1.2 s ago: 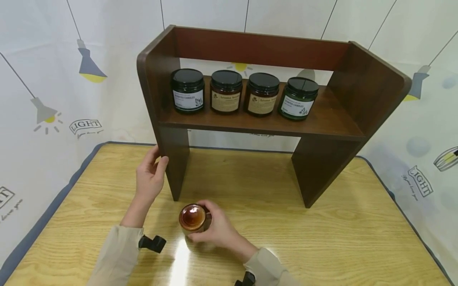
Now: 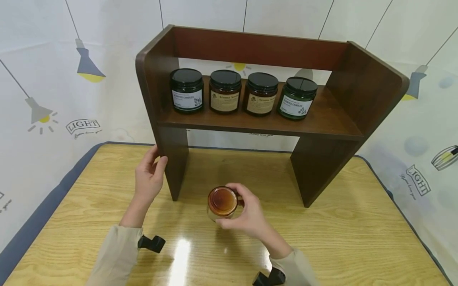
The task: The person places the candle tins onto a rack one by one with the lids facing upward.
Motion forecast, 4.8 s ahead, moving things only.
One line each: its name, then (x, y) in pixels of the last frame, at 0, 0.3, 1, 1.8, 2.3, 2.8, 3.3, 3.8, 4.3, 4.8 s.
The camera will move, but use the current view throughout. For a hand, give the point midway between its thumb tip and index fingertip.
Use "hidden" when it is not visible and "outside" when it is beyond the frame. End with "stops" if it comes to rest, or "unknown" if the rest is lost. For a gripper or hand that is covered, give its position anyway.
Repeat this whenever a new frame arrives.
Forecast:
amber candle jar with black lid and tan label: (223, 203) (234, 199) (260, 191) (289, 182) (308, 179) (331, 174) (348, 173) (365, 168) (362, 152) (363, 132)
right hand: (221, 201) (232, 197) (256, 190) (284, 180) (302, 177) (327, 171) (342, 167) (360, 165) (365, 149) (357, 125)

